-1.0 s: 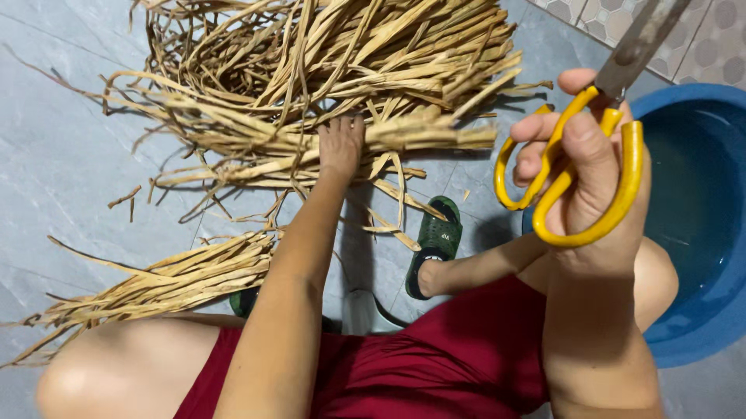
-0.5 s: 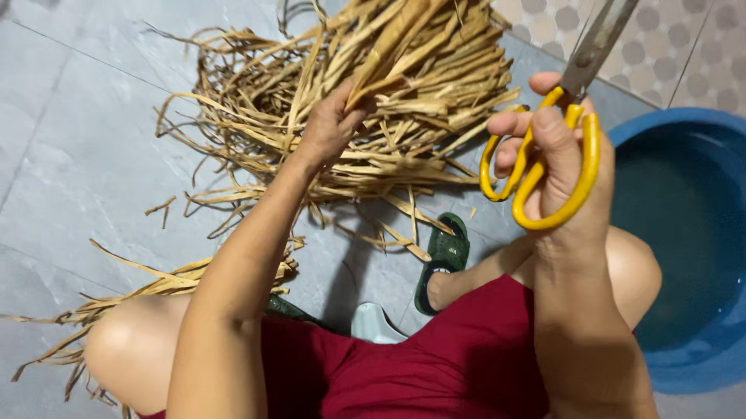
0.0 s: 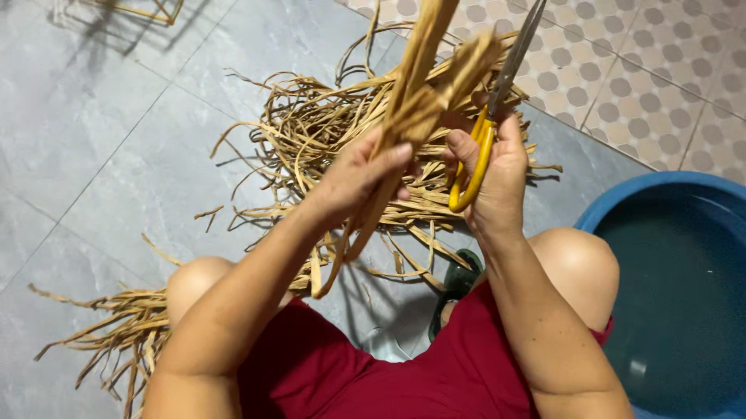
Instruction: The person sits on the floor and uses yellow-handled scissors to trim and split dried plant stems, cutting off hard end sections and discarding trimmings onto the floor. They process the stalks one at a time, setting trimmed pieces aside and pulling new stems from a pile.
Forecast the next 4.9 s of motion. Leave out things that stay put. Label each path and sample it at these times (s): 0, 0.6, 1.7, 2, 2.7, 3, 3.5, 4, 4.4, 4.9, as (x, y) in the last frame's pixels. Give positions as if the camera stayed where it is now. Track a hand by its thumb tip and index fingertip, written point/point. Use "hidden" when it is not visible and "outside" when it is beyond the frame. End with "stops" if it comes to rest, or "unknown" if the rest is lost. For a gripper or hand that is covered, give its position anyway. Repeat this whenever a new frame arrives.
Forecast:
yellow-handled scissors: (488, 116) (399, 148) (396, 153) (378, 197) (365, 199) (390, 179) (397, 163) (398, 169) (403, 172) (385, 188)
small bunch of dried stems: (399, 122) (337, 162) (330, 165) (305, 171) (313, 171) (319, 172) (356, 176) (342, 181) (329, 181) (305, 182)
left hand: (406, 152)/(417, 140) (363, 184)/(364, 175) (357, 182)/(357, 175) (331, 177)/(333, 169) (335, 177)/(337, 172) (340, 178)/(345, 173) (380, 206)/(376, 176) (372, 199)/(364, 186) (362, 194)/(365, 182) (339, 181)/(342, 172)
right hand: (454, 132)/(475, 103) (374, 170)/(382, 139) (370, 179)/(382, 137) (351, 219)/(370, 164) (339, 214)/(352, 176) (363, 188)/(373, 165) (366, 175)/(382, 142) (373, 185)/(385, 149) (373, 185)/(383, 148) (356, 208)/(374, 154)

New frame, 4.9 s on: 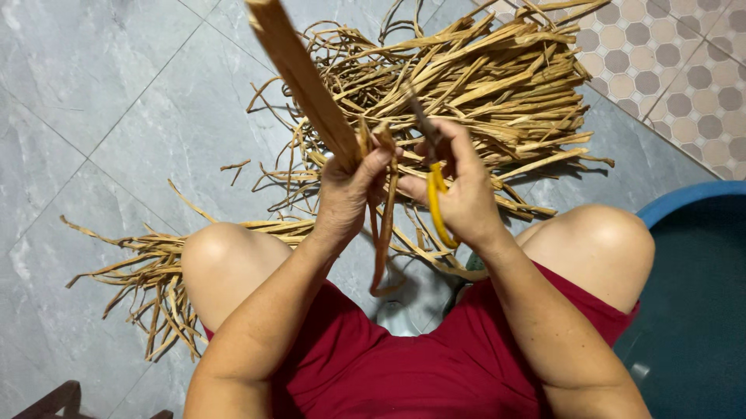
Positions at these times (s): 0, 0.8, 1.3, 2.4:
yellow-handled scissors: (434, 166) (406, 183) (408, 181) (418, 167)
small bunch of dried stems: (346, 149) (335, 144) (337, 142) (370, 153)
left hand: (384, 152)/(386, 143) (363, 141)/(370, 138) (362, 139)/(373, 141) (386, 156)/(413, 164)
right hand: (399, 184)/(427, 127) (376, 206)/(399, 158) (379, 196)/(392, 164) (392, 181)/(405, 149)

